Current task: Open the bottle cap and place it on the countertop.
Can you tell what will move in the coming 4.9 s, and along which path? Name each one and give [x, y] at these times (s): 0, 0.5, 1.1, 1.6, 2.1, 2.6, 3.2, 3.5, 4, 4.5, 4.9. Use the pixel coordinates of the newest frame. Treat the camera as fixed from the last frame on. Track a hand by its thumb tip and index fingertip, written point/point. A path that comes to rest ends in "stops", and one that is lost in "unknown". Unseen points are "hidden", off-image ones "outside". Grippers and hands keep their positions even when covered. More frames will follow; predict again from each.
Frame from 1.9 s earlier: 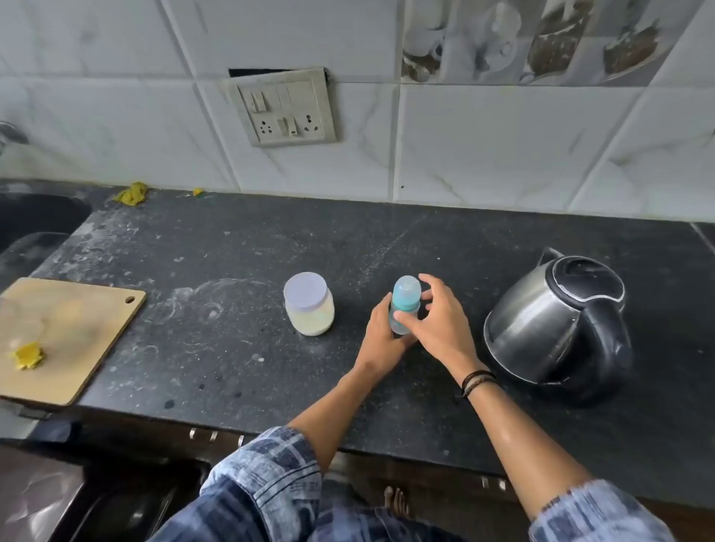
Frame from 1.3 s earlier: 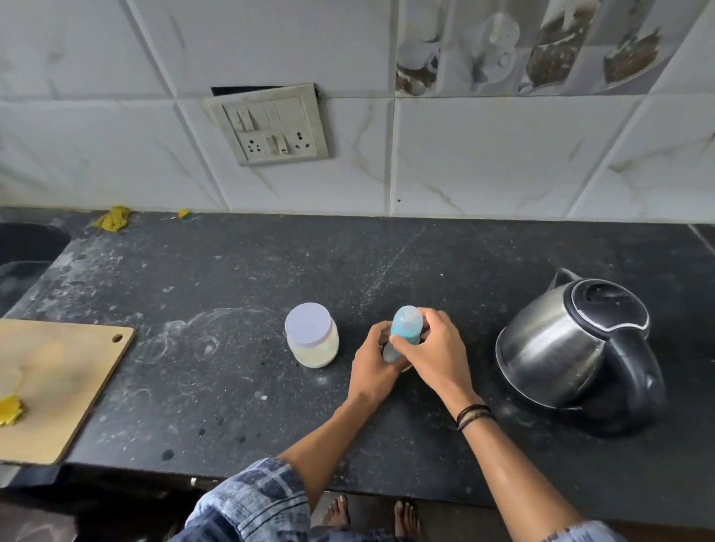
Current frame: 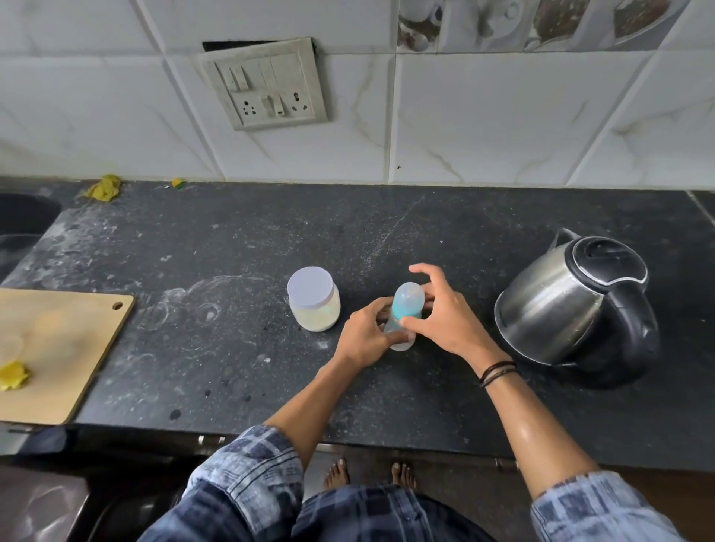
teal bottle cap with clear cover: [408, 301] [406, 313] [403, 313] [405, 314] [408, 312] [409, 312] [408, 314] [408, 314] [410, 312] [408, 314] [406, 316]
right hand: [402, 329]/[410, 272] [404, 339]/[400, 288] [387, 337]/[396, 293] [386, 334]/[399, 294] [391, 326]/[408, 292] [398, 328]/[406, 292] [391, 336]/[401, 286] [403, 343]/[394, 289] [394, 321]/[401, 281] [398, 322]/[404, 283] [402, 334]/[401, 284]

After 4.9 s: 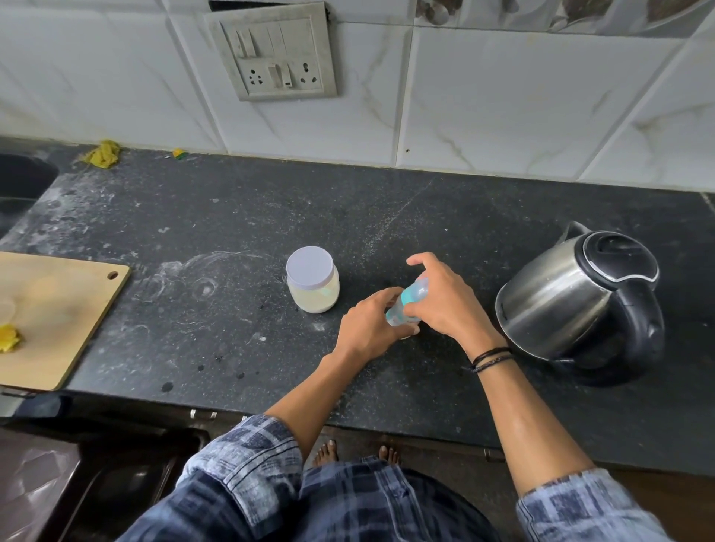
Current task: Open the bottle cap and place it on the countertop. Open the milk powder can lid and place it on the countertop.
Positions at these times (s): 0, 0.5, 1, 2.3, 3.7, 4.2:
teal bottle cap with clear cover: [414, 294] [419, 291] [434, 283] [429, 294] [436, 293] [436, 293]
left hand: [418, 325]/[403, 290] [415, 325]/[402, 289] [415, 328]/[399, 293] [374, 330]/[363, 309] [325, 293]/[300, 261] [323, 300]/[298, 257]
right hand: [408, 311]/[412, 260] [411, 310]/[413, 263] [409, 287]/[428, 259] [421, 315]/[429, 284] [294, 281]/[300, 253] [280, 279]/[308, 246]

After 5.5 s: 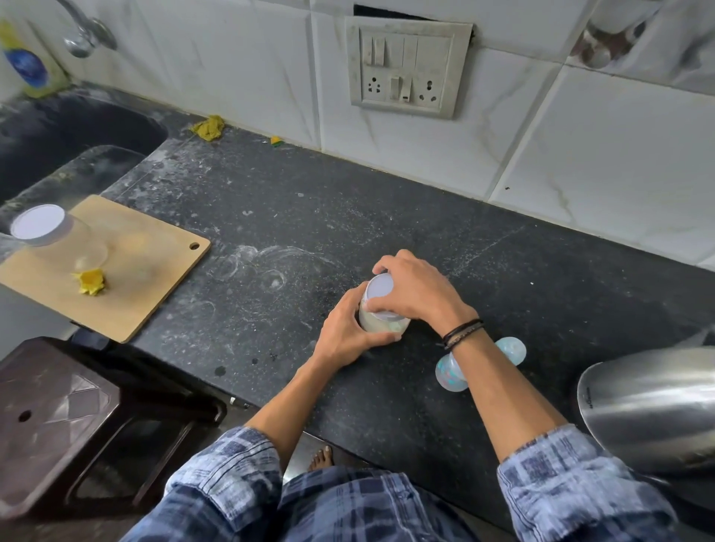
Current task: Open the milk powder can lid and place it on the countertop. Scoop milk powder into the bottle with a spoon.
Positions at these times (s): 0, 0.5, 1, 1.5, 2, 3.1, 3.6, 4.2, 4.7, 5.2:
lavender jar lid: [383, 289] [379, 295] [381, 292] [380, 293] [379, 293] [388, 285] [451, 277] [443, 309] [440, 312] [453, 311]
right hand: [368, 304]/[374, 266] [383, 321]/[359, 270] [371, 320]/[368, 269] [380, 315]/[368, 271] [373, 325]/[363, 271] [381, 306]/[369, 267] [431, 285]/[448, 261] [432, 334]/[444, 305] [431, 339]/[435, 300] [466, 320]/[473, 310]

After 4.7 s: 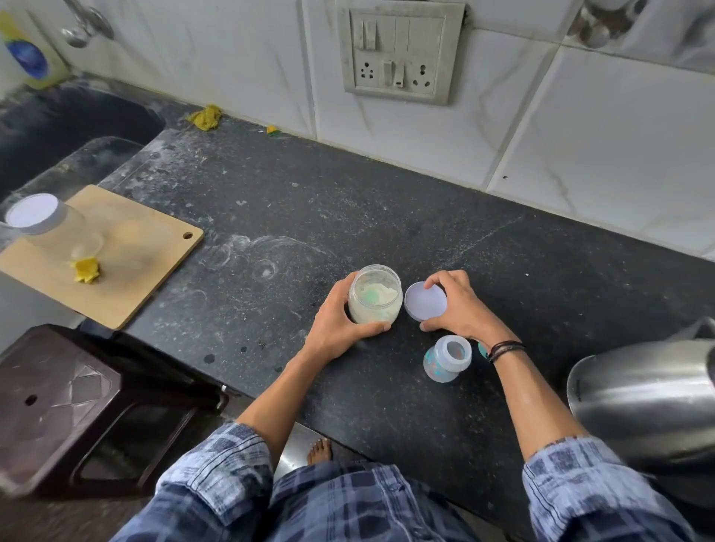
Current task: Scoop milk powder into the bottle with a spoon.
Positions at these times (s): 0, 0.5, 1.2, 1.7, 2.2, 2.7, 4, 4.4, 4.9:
clear jar of milk powder: [375, 297] [375, 295] [391, 304] [389, 320] [399, 323] [398, 318] [398, 312] [397, 309] [394, 308]
small light green measuring spoon: [370, 295] [370, 295] hidden hidden hidden hidden [403, 316] [412, 308] [414, 314]
left hand: [390, 325]/[368, 271] [390, 326]/[371, 271] [408, 335]/[384, 270] [412, 349]/[389, 285] [419, 354]/[400, 289] [417, 348]/[397, 284] [416, 345]/[390, 282] [414, 343]/[389, 281] [412, 340]/[386, 280]
right hand: [422, 329]/[426, 290] [454, 309]/[461, 299] [415, 300]/[409, 292] [423, 328]/[412, 329] [423, 336]/[419, 331] [426, 314]/[412, 314] [414, 318]/[415, 312] [438, 310]/[439, 302] [437, 310]/[433, 304]

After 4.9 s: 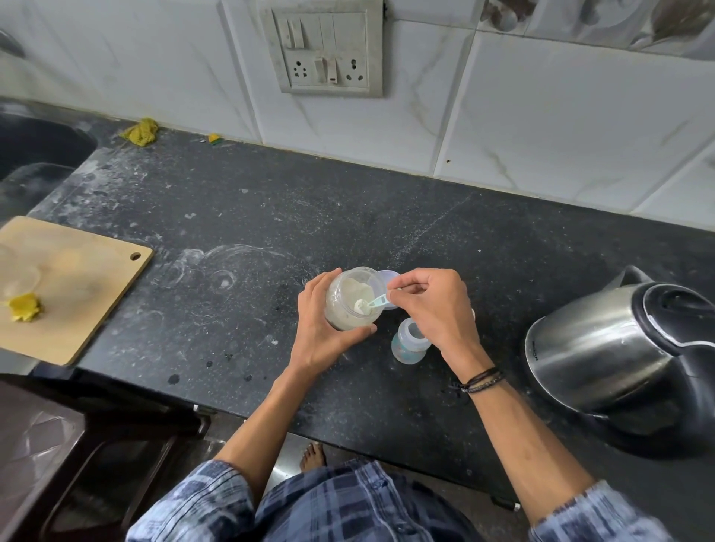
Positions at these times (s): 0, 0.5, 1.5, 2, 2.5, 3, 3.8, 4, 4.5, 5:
small light green measuring spoon: [374, 303] [376, 303] [377, 301] [379, 296] [382, 297] [385, 287] [393, 290] [393, 294] [383, 294] [378, 299]
right hand: [393, 295]/[387, 290] [394, 296]/[390, 292] [393, 295]/[391, 290] [405, 294]/[404, 288] [403, 293]/[401, 285] [408, 287]/[408, 282] [415, 291]/[415, 286] [413, 294]/[413, 289] [401, 283]/[395, 281] [371, 294]/[361, 296]

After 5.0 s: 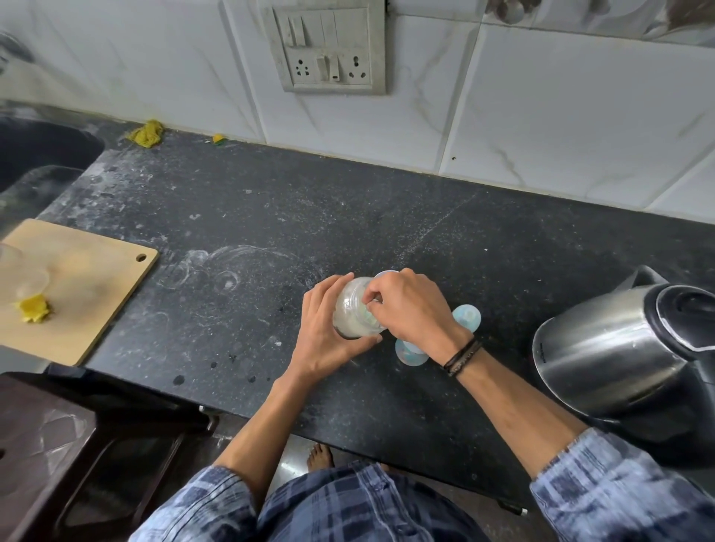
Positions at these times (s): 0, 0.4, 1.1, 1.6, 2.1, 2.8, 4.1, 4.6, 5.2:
small light green measuring spoon: [379, 300] [375, 304] [394, 295] [391, 296] [391, 297] [388, 290] [399, 286] [437, 301] [436, 318]
left hand: [382, 336]/[351, 275] [377, 334]/[345, 277] [380, 330]/[347, 275] [379, 330]/[345, 275] [379, 332]/[344, 276] [379, 328]/[344, 277] [385, 331]/[357, 280] [380, 336]/[336, 280] [407, 373]/[396, 340]
right hand: [373, 295]/[363, 297] [390, 295]/[388, 294] [416, 289]/[416, 283] [416, 296]/[415, 292] [414, 295]/[414, 291] [412, 285]/[409, 278] [423, 289]/[423, 283] [463, 308]/[462, 304] [465, 320]/[464, 316]

